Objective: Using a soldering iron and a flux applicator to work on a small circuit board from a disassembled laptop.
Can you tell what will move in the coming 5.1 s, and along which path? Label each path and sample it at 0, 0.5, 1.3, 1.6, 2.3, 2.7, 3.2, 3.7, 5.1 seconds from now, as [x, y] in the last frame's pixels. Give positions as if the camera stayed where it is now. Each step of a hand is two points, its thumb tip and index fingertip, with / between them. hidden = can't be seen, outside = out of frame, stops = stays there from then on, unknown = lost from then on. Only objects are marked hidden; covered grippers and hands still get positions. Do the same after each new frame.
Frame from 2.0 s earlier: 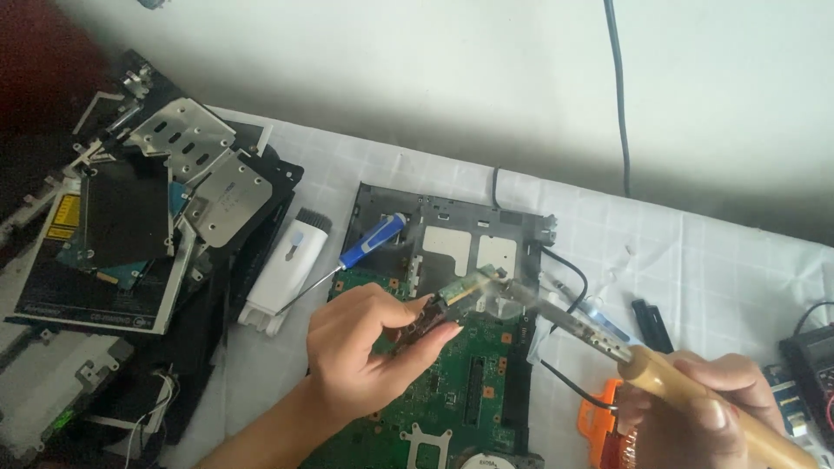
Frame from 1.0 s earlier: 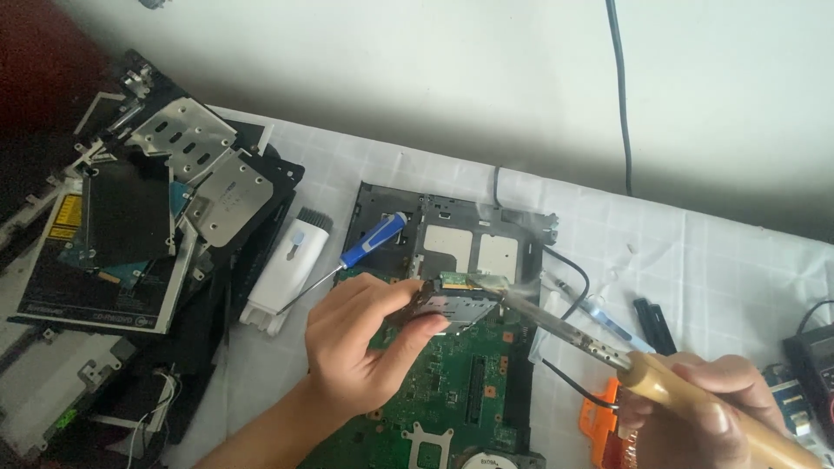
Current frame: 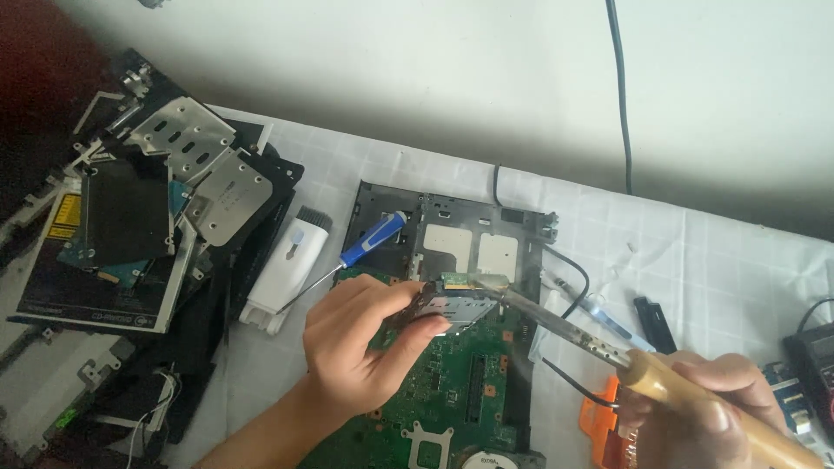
wooden-handled soldering iron: [641, 373] [657, 370] [658, 374] [657, 374] [644, 363] [637, 357] [642, 339] [646, 340] [631, 378]
small green circuit board with metal card cage: [457, 298] [458, 299] [458, 306] [459, 304] [443, 285] [439, 285] [416, 270] [441, 285] [436, 272]
left hand: [440, 319]/[421, 295] [440, 319]/[421, 295] [444, 328]/[418, 308] [445, 326]/[422, 304] [420, 309]/[412, 277] [420, 307]/[411, 281] [397, 287]/[390, 265] [417, 305]/[415, 292] [432, 297]/[404, 296]
right hand: [710, 405]/[682, 376] [737, 420]/[712, 374] [729, 404]/[706, 379] [725, 400]/[698, 375] [709, 392]/[680, 370] [693, 398]/[689, 367] [725, 395]/[696, 365] [727, 371]/[686, 361] [700, 427]/[699, 418]

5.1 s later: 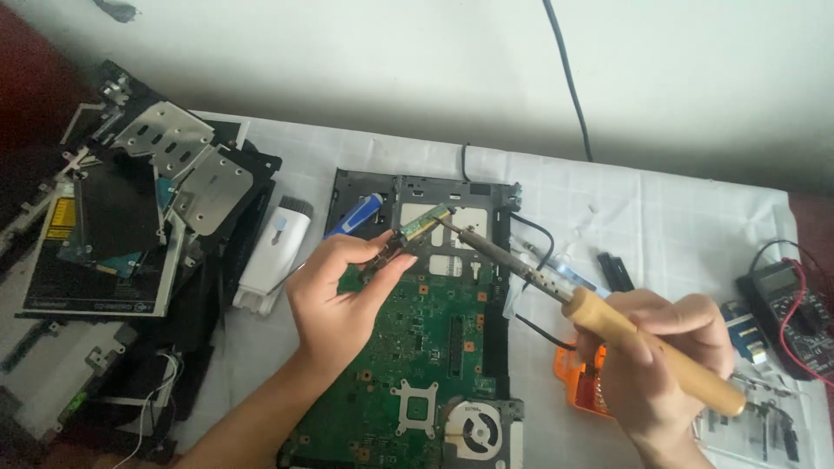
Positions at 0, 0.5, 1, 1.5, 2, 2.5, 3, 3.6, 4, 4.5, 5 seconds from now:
wooden-handled soldering iron: [584, 309] [575, 315] [563, 318] [562, 322] [560, 321] [565, 317] [567, 314] [570, 319] [568, 320] stops
left hand: [408, 260]/[381, 261] [405, 261]/[377, 263] [406, 265]/[378, 269] [404, 268]/[371, 273] stops
right hand: [640, 340]/[643, 336] [621, 345]/[634, 344] [603, 359]/[621, 346] [608, 360]/[619, 343] [604, 355]/[617, 345] [606, 352]/[621, 339] [612, 348]/[623, 338] [617, 351]/[621, 347] [616, 352]/[620, 342] [613, 356]/[619, 344] [609, 354]/[614, 346]

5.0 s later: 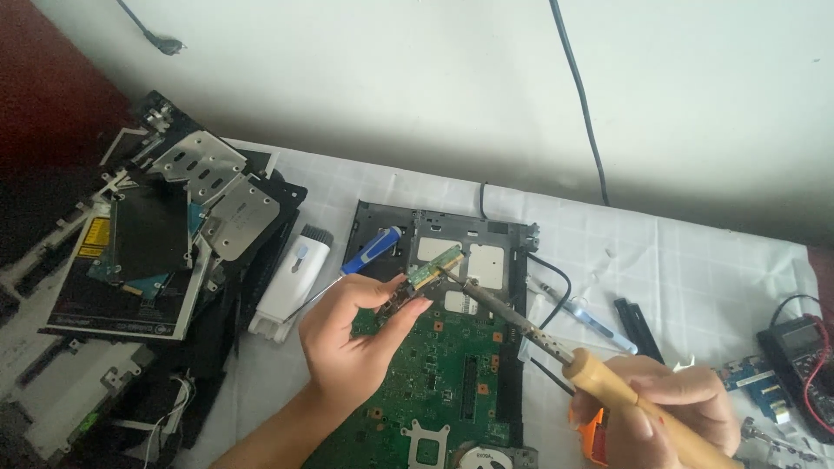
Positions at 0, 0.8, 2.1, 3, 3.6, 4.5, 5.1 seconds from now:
right hand: [633, 405]/[638, 397] [626, 408]/[632, 399] [626, 405]/[633, 401] [631, 394]/[632, 398] [645, 426]/[636, 397] [642, 404]/[640, 400] [642, 412]/[636, 400]

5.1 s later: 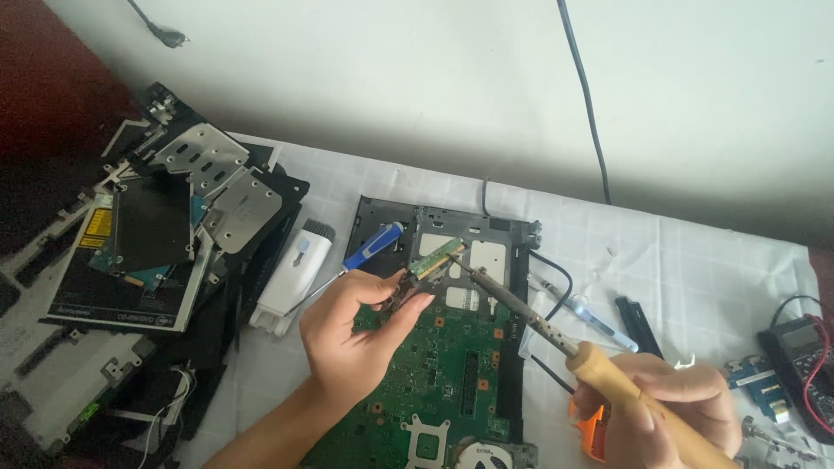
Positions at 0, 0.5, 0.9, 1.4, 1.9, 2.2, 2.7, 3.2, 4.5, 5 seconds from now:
wooden-handled soldering iron: [588, 362] [592, 362] [617, 356] [630, 351] [626, 351] [629, 350] [632, 375] [599, 383] stops
small green circuit board with metal card cage: [424, 271] [425, 271] [432, 279] [446, 290] [443, 286] [442, 285] [433, 280] [430, 283] stops
left hand: [423, 299]/[391, 301] [425, 299]/[392, 302] [419, 302]/[407, 290] [423, 301]/[427, 270] [419, 296]/[424, 268] [417, 294]/[422, 264] [420, 301]/[400, 298] [420, 310]/[398, 303] stops
right hand: [644, 409]/[638, 398] [646, 399]/[646, 393] [671, 406]/[668, 390] [697, 373]/[683, 360] [689, 368]/[678, 362] [688, 363]/[679, 361] [686, 416]/[679, 402] [653, 424]/[655, 414] [652, 427]/[658, 400] [656, 426]/[656, 404]

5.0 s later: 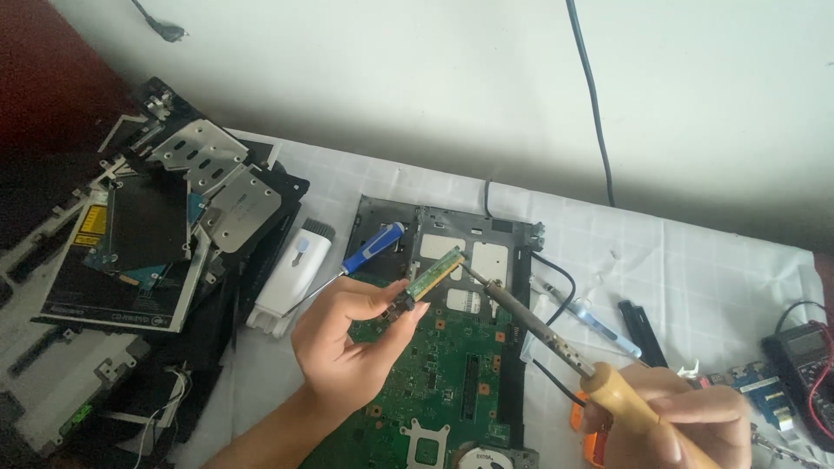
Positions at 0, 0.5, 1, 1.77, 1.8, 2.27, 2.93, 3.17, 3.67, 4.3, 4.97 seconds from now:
wooden-handled soldering iron: [603, 384] [596, 385] [586, 399] [586, 400] [586, 400] [584, 391] [585, 391] [581, 391] [578, 396] [589, 387] [590, 383]
right hand: [659, 434]/[660, 411] [648, 425]/[655, 412] [634, 440]/[645, 427] [636, 426]/[596, 430] [636, 419]/[582, 433] [631, 442]/[641, 419] [630, 438]/[642, 425] [626, 437]/[638, 422] [622, 445]/[634, 421] [640, 436]/[643, 417] [646, 429]/[645, 415]

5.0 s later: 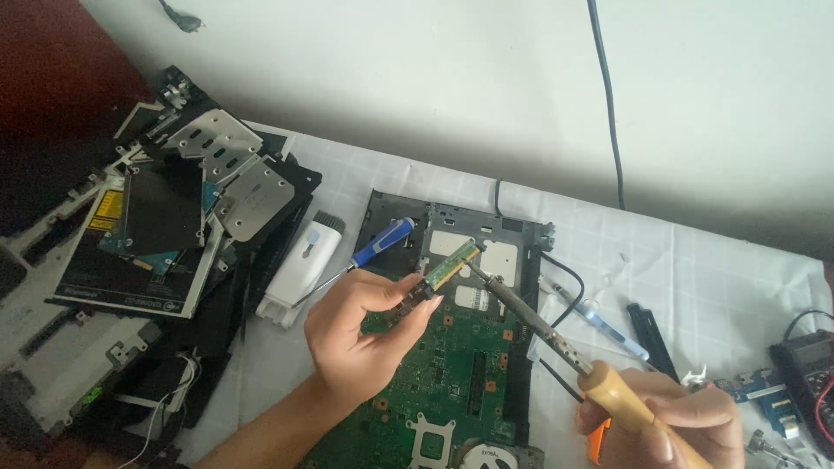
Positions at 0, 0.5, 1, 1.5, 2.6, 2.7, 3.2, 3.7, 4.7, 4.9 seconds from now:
wooden-handled soldering iron: [599, 383] [597, 386] [593, 387] [590, 390] [582, 392] [581, 392] [579, 395] [596, 391] [628, 406] [629, 408]
small green circuit board with metal card cage: [443, 274] [441, 274] [441, 271] [441, 273] [441, 269] [442, 269] [442, 269] [443, 273] [428, 295] [427, 296]
left hand: [435, 301]/[406, 299] [435, 301]/[405, 301] [434, 301]/[405, 299] [435, 300]/[406, 300] [435, 298]/[405, 298] [435, 298]/[404, 300] [433, 299]/[403, 300] [427, 298]/[404, 295] [411, 291]/[395, 304] [409, 290]/[394, 304]
right hand: [655, 430]/[654, 416] [650, 435]/[653, 416] [645, 433]/[648, 423] [637, 433]/[645, 425] [626, 433]/[638, 420] [626, 433]/[638, 422] [622, 440]/[636, 426] [668, 435]/[647, 421] [628, 443]/[617, 462] [645, 435]/[624, 437]

